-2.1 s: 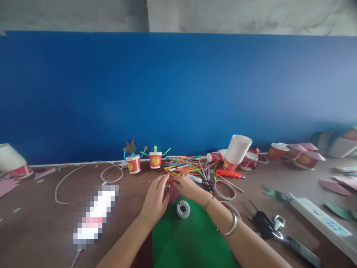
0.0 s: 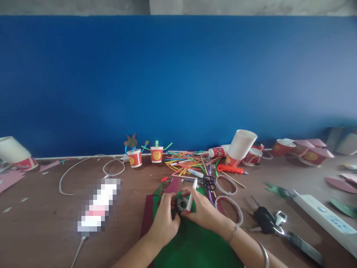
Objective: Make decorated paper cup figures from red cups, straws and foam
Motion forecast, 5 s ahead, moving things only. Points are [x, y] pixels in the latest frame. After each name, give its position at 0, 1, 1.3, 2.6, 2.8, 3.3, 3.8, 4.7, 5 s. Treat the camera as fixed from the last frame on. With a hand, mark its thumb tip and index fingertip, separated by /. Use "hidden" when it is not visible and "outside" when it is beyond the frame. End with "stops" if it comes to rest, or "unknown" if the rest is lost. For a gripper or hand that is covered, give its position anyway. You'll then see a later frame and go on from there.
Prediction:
white marker with red end: [191, 197] [183, 180] [189, 182] [188, 186] [183, 180] [171, 187] [169, 186] [191, 187] [200, 193]
left hand: [146, 214]/[151, 196] [158, 221]/[161, 204] [156, 225]/[160, 205] [156, 223]/[161, 207] stops
right hand: [158, 213]/[155, 191] [150, 177]/[157, 187] [152, 179]/[149, 182] [154, 183]/[150, 184] [153, 177]/[150, 185] [139, 186]/[146, 193] [137, 185]/[142, 190] [159, 181]/[161, 190] [166, 188]/[165, 196]

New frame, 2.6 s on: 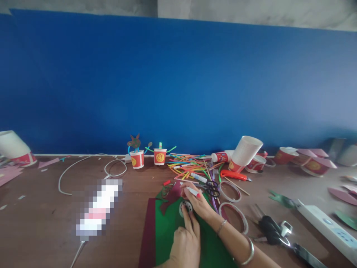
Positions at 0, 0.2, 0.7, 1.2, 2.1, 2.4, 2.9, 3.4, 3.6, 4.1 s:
white marker with red end: [194, 192] [188, 186] [175, 193] [173, 191] [196, 193] [205, 201] [210, 220] [208, 246] [191, 262] [178, 227]
right hand: [158, 187]/[153, 189] [157, 181]/[153, 189] [142, 190]/[149, 198] [140, 188]/[145, 194] [162, 186]/[164, 195] [170, 193]/[169, 202] [174, 213]/[172, 217] [170, 236]/[166, 235] [159, 263]/[154, 255] [152, 232]/[146, 230]

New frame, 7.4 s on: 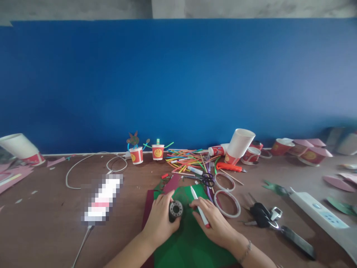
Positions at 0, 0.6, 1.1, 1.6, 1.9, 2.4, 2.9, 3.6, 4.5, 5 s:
white marker with red end: [200, 207] [199, 206] [201, 205] [188, 196] [183, 201] [192, 192] [188, 194] [184, 202] [189, 189] [185, 194]
black tape roll with white core: [176, 210] [174, 211] [174, 211] [173, 210] [173, 210] [173, 210] [173, 211] [173, 211] [174, 200] [173, 200]
left hand: [147, 216]/[147, 192] [149, 221]/[147, 199] [148, 219]/[149, 203] [149, 220]/[149, 204] [150, 219]/[149, 204] [150, 221]/[149, 205] [150, 222]/[149, 204] [150, 221]/[149, 206] [149, 210]/[148, 196] [150, 209]/[149, 196]
right hand: [169, 213]/[164, 209] [169, 212]/[164, 209] [170, 206]/[164, 204] [157, 193]/[159, 205] [152, 199]/[153, 209] [167, 189]/[165, 195] [163, 189]/[160, 194] [152, 200]/[153, 209] [160, 184]/[160, 191] [155, 192]/[154, 199]

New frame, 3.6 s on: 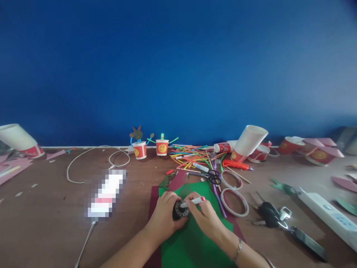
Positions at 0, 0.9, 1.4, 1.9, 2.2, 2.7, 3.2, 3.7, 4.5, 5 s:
white marker with red end: [193, 202] [198, 188] [195, 193] [191, 194] [189, 190] [179, 185] [175, 189] [185, 203] [202, 183] [201, 189]
black tape roll with white core: [181, 209] [181, 198] [180, 199] [180, 198] [180, 198] [180, 197] [175, 196] [177, 195] [181, 198] [188, 203]
left hand: [156, 218]/[155, 203] [154, 207]/[154, 193] [156, 206]/[155, 193] [157, 205]/[155, 194] [155, 206]/[154, 193] [156, 210]/[151, 190] [154, 208]/[151, 187] [154, 206]/[153, 191] [156, 208]/[153, 191] [165, 211]/[160, 194]
right hand: [160, 198]/[160, 207] [168, 181]/[166, 189] [162, 190]/[160, 197] [158, 191]/[158, 199] [156, 188]/[158, 195] [152, 187]/[158, 195] [149, 191]/[150, 194] [154, 204]/[151, 204] [170, 179]/[164, 178] [166, 183]/[160, 181]

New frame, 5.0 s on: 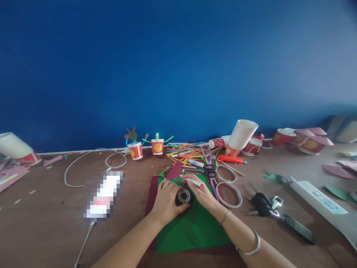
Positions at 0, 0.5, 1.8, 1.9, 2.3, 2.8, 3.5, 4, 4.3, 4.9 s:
white marker with red end: [194, 182] [195, 183] [192, 189] [192, 189] [188, 184] [176, 182] [190, 193] [194, 172] [204, 180] [210, 178]
black tape roll with white core: [183, 197] [184, 196] [183, 195] [183, 195] [182, 194] [178, 195] [179, 193] [178, 188] [159, 175] hidden
left hand: [161, 206]/[156, 190] [164, 205]/[157, 190] [164, 204]/[155, 190] [164, 204]/[155, 190] [163, 205]/[155, 189] [161, 204]/[154, 182] [161, 201]/[156, 189] [156, 193]/[150, 183] [131, 177]/[128, 166] [135, 166]/[137, 168]
right hand: [160, 179]/[155, 178] [160, 179]/[155, 178] [161, 185]/[164, 192] [161, 185]/[164, 193] [159, 182]/[162, 189] [154, 189]/[155, 192] [159, 193]/[158, 198] [171, 170]/[167, 171] [167, 174]/[165, 177] [174, 172]/[170, 173]

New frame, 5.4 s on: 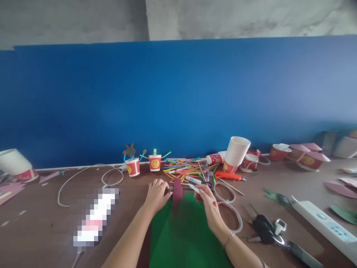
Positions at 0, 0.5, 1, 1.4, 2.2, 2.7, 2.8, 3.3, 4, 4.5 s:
white marker with red end: [203, 194] [202, 196] [195, 205] [202, 197] [204, 201] [203, 203] [202, 204] [200, 206] [199, 206] [199, 203]
red marker cap: hidden [162, 182] [161, 180] [159, 175] hidden hidden hidden hidden hidden hidden
maroon foam scrap: [177, 193] [168, 184] stops
left hand: [142, 191]/[140, 191] [133, 184]/[135, 184] [131, 182]/[133, 181] [133, 176]/[130, 178] [154, 203]/[157, 196] [154, 202]/[157, 199] [153, 201]/[155, 198] stops
right hand: [173, 189]/[168, 191] [170, 191]/[164, 188] [160, 201]/[157, 196] [169, 190]/[163, 190] [166, 195]/[171, 203] [165, 198]/[170, 205] [163, 200]/[169, 205] [163, 202]/[169, 208] [161, 201]/[167, 207] [161, 198]/[167, 205]

